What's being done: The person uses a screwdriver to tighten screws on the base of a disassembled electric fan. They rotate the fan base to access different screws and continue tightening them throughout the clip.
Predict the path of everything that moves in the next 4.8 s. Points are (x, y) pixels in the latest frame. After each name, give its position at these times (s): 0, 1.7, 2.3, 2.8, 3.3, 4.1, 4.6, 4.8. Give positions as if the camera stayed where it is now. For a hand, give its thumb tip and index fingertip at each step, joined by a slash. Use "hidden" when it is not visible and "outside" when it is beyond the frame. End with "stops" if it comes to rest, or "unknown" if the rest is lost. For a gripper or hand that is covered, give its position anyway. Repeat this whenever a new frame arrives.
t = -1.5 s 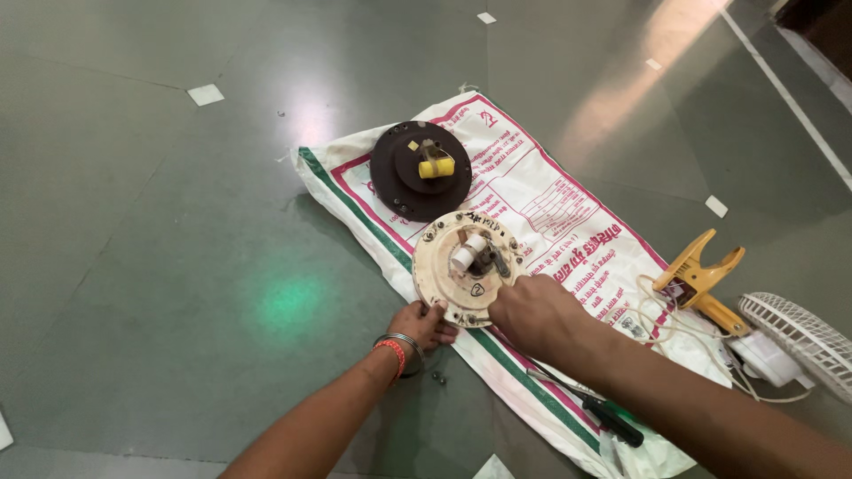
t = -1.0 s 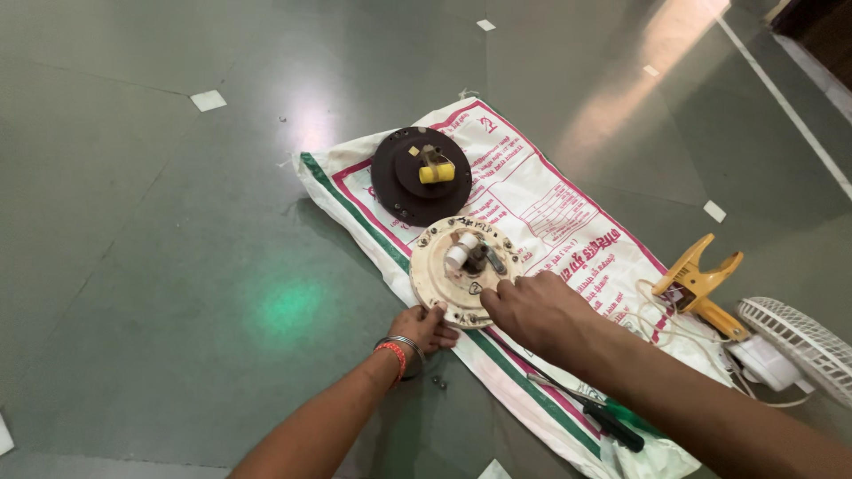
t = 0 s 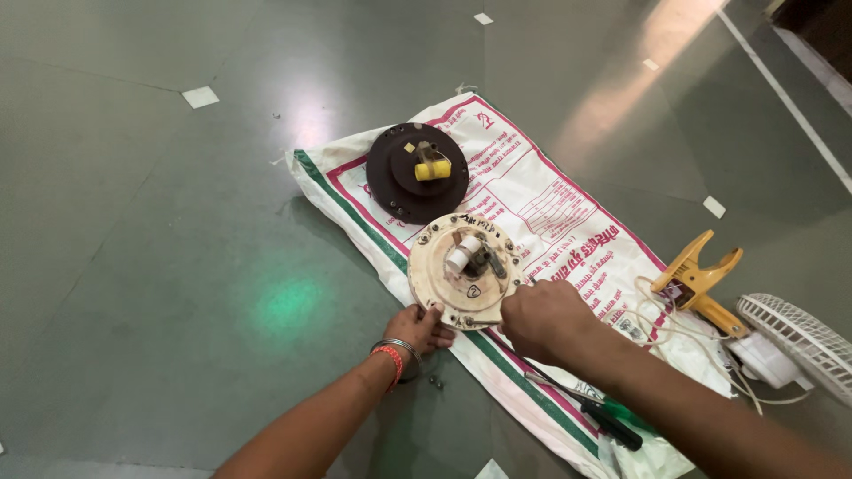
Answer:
green screwdriver with thick shaft: (506, 321) (594, 328) (599, 345) (603, 360) stops
small metal screw: (431, 379) hidden hidden hidden (453, 339) (477, 333) (490, 304) (489, 310)
left hand: (438, 304)/(441, 318) (448, 341)/(445, 338) unknown
right hand: (507, 330)/(529, 327) (572, 342)/(573, 327) (541, 338)/(541, 331) (504, 344)/(498, 334) (490, 356)/(485, 325) (484, 337)/(482, 327) (488, 308)/(486, 295) (489, 313)/(485, 301)

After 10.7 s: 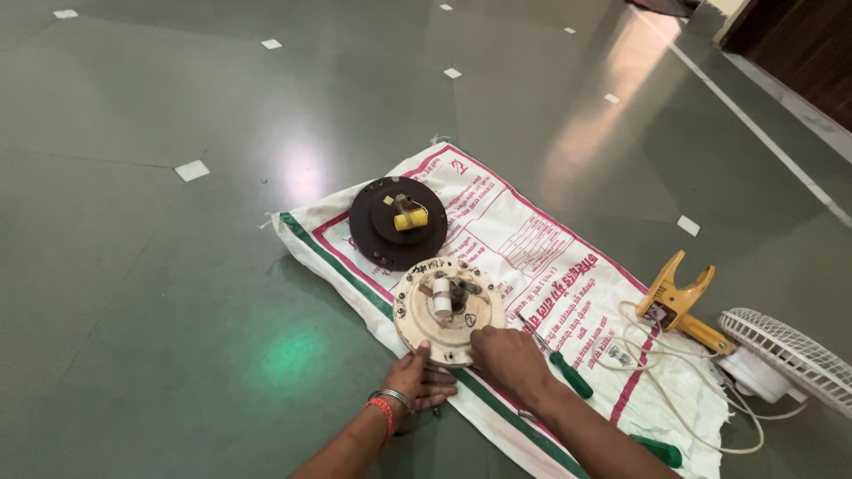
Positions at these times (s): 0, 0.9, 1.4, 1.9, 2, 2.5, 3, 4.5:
right hand: (470, 351)/(482, 351) (473, 361)/(476, 350) (471, 357)/(477, 349) (471, 356)/(479, 348) (471, 353)/(485, 349) (471, 358)/(483, 353) (467, 360)/(475, 348) (530, 349)/(542, 340)

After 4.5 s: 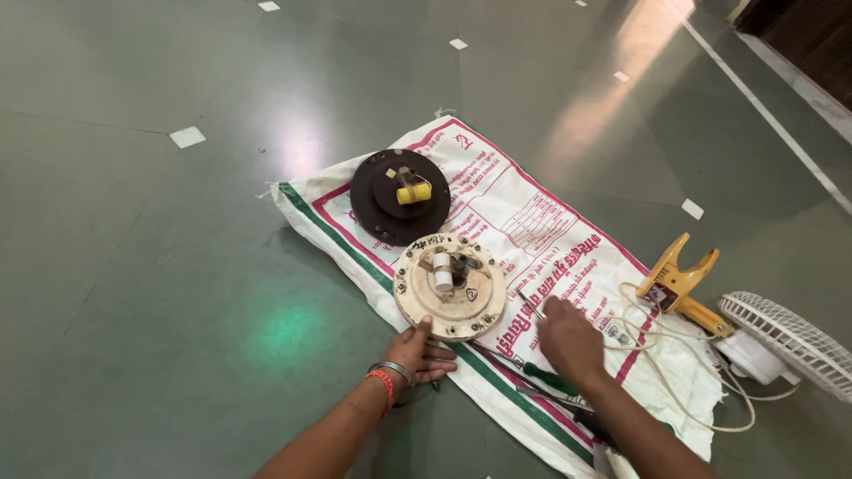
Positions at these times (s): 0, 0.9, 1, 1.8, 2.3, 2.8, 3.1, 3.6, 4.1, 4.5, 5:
green screwdriver with thin shaft: (552, 327) (562, 334) (565, 342) (525, 315) (505, 312) (494, 315) (496, 323) (495, 324) (497, 329) (487, 329) (484, 332)
right hand: (533, 324)/(545, 316) (561, 326)/(562, 313) (563, 342)/(562, 323) (532, 316)/(518, 307) (510, 304)/(501, 297) (508, 307)/(506, 304) (511, 311)/(514, 309) (509, 314)/(507, 307) (515, 323)/(526, 323) (501, 315)/(509, 317) (507, 330)/(527, 328)

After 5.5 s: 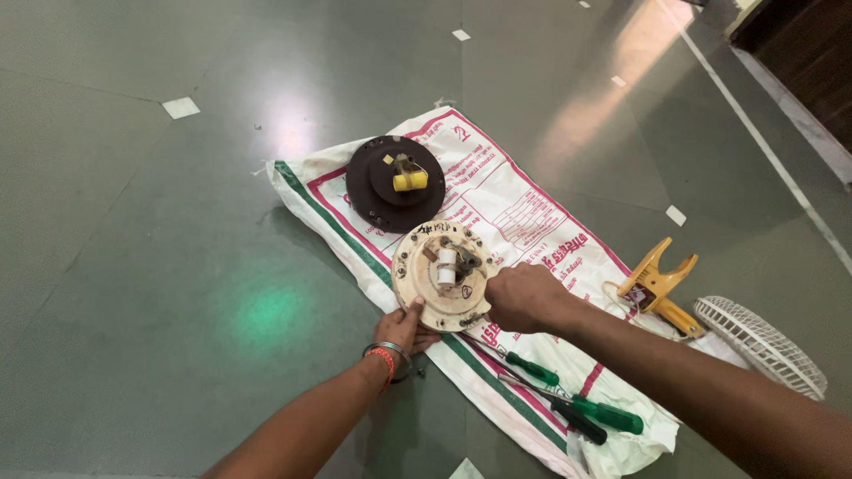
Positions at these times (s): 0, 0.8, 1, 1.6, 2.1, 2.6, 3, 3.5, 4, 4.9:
green screwdriver with thin shaft: (495, 310) (484, 296) (520, 319) (514, 353) stops
green screwdriver with thick shaft: (511, 358) (511, 358) (511, 358) (516, 366) (535, 313) (511, 307) (491, 316) (492, 323) (518, 321) (519, 357)
right hand: (498, 316)/(509, 311) (515, 318)/(522, 310) (544, 340)/(554, 329) (520, 380)/(520, 361) (547, 324)/(536, 307) (527, 314)/(515, 304) (510, 321)/(512, 304) (511, 335)/(519, 322) (537, 336)/(525, 322) (425, 390)/(424, 369)

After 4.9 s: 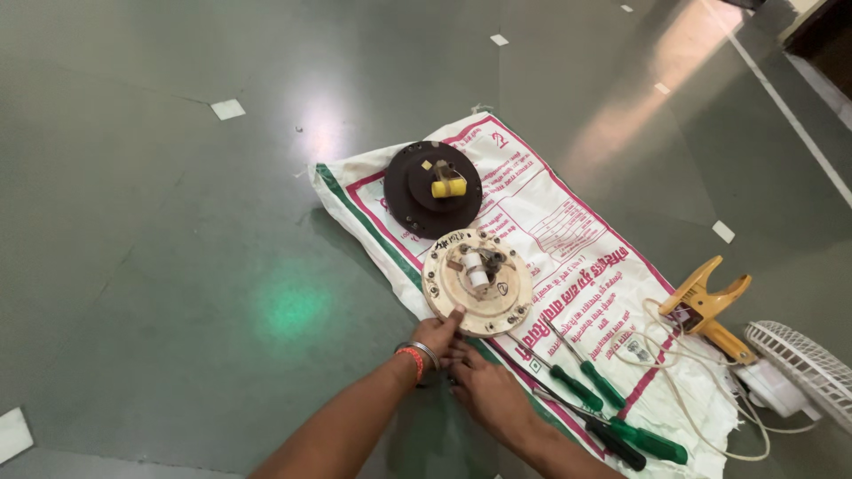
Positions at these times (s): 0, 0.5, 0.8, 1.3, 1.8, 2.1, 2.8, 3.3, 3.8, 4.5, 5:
small metal screw: (451, 381) (487, 347) (510, 326) hidden hidden hidden hidden hidden hidden hidden hidden
right hand: (455, 396)/(454, 374) (474, 370)/(468, 357) (511, 324)/(512, 317) (497, 331)/(493, 320) (492, 331)/(490, 323) (487, 329)/(491, 325) (489, 327)/(502, 326) (492, 330)/(495, 325) (499, 336)/(494, 322) (491, 329)/(496, 322) (496, 334)/(497, 324)

